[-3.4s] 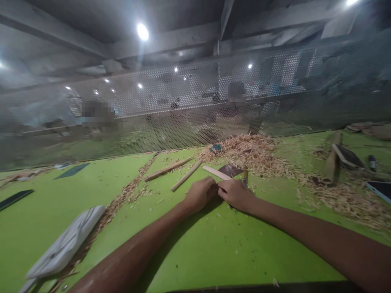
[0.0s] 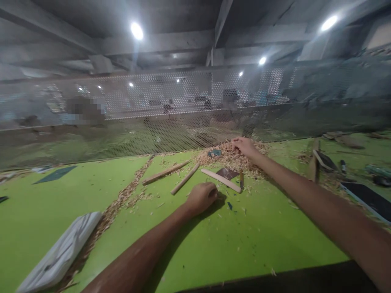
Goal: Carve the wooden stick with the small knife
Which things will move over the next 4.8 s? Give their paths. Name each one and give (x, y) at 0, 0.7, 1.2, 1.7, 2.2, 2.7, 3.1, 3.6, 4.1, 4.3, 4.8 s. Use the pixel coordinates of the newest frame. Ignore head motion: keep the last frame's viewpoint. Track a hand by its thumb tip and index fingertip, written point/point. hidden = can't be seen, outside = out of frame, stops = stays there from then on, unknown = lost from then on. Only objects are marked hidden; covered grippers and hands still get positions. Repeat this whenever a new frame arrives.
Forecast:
small pale wood shaving: (233, 145) (213, 174) (209, 185) stops
left hand: (213, 192)/(214, 196) (212, 184)/(214, 184) (208, 184)/(210, 185) (208, 185)/(210, 186) (206, 187)/(208, 188) stops
right hand: (232, 143)/(230, 146) (212, 171)/(213, 175) (210, 181)/(209, 185) (210, 179)/(209, 182) (211, 183)/(210, 186) (213, 186)/(209, 187) stops

